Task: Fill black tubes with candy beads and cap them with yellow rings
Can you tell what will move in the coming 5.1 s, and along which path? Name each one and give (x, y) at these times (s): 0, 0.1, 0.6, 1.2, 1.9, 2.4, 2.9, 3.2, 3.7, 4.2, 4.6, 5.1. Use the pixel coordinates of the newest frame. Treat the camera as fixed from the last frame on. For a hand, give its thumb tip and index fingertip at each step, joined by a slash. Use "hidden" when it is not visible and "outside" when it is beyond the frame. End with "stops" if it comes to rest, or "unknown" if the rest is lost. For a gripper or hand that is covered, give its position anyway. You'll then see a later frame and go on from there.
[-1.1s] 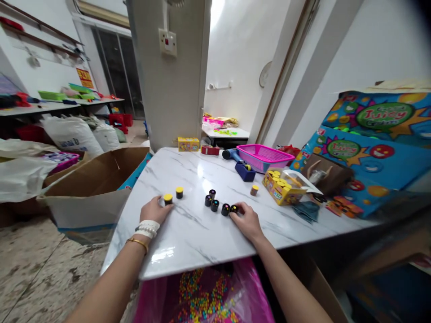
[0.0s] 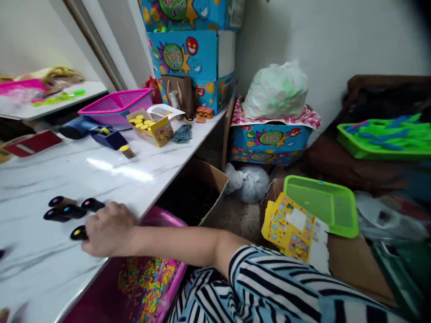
pink plastic-lined basket of candy beads: (138, 278) (138, 278) (138, 278) (147, 290) (179, 237) (205, 205) (183, 247) (171, 286) outside (140, 315) outside (135, 318)
black tube with yellow bead on top: (80, 233) (102, 215) (118, 203) stops
black tube with blue bead on top: hidden hidden hidden (132, 257) (132, 257) (132, 257) (132, 257) (154, 314) outside outside outside (142, 310)
black tube: hidden hidden hidden (144, 246) (144, 246) (144, 246) (144, 246) (163, 286) (171, 270) (177, 258) (180, 252) (180, 252)
right hand: (85, 241)/(97, 223) (101, 223)/(113, 209) (119, 219)/(121, 201) (163, 240)/(167, 227) (200, 191)/(200, 189) (227, 180)/(228, 178) (208, 209)/(209, 203) (151, 285)/(147, 273) outside outside outside outside

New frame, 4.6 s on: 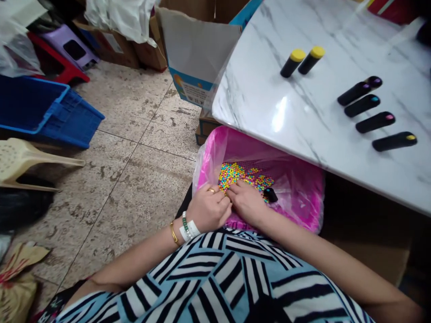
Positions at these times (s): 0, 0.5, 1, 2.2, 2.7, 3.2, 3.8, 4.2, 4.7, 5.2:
pink plastic-lined basket of candy beads: (259, 184) (261, 185) (263, 185) (263, 184) (263, 184) (263, 184) (250, 189) (248, 189) (257, 188) hidden
black tube with blue bead on top: (242, 192) (257, 184) (250, 198) (264, 195) (257, 187) (253, 200) (419, 171) (410, 146) (418, 153) (418, 153)
black tube: (270, 195) (270, 195) (270, 195) (270, 195) (270, 195) (270, 195) (270, 195) (270, 195) (270, 195) (251, 196)
right hand: (232, 197)/(233, 197) (255, 188)/(251, 180) (250, 206)/(245, 192) (263, 201)/(260, 189) (262, 190)/(254, 184) (253, 206)/(250, 194) (404, 178)/(426, 169) (403, 154)/(414, 143) (365, 191)/(364, 185) (257, 200)/(253, 199)

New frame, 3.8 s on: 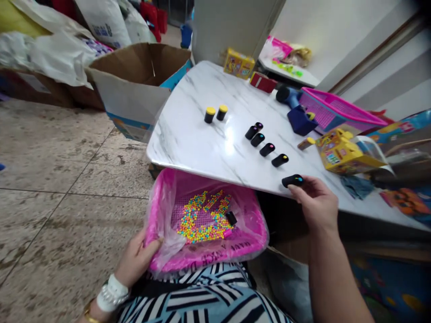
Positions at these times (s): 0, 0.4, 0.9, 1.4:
black tube with blue bead on top: (292, 181) (288, 164) (289, 169) (289, 169)
black tube: (231, 218) (231, 218) (231, 218) (211, 227)
right hand: (288, 187)/(296, 179) (286, 170)/(290, 162) (275, 201)/(275, 197) (211, 233)/(208, 232)

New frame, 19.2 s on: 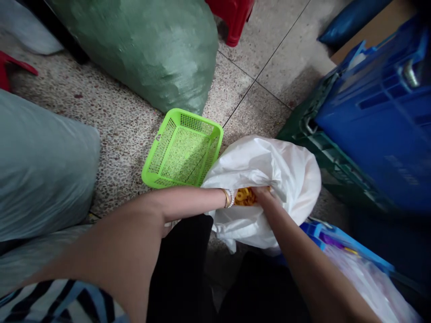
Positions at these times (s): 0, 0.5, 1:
bunch of yellow plastic rings: hidden (209, 183) (195, 164)

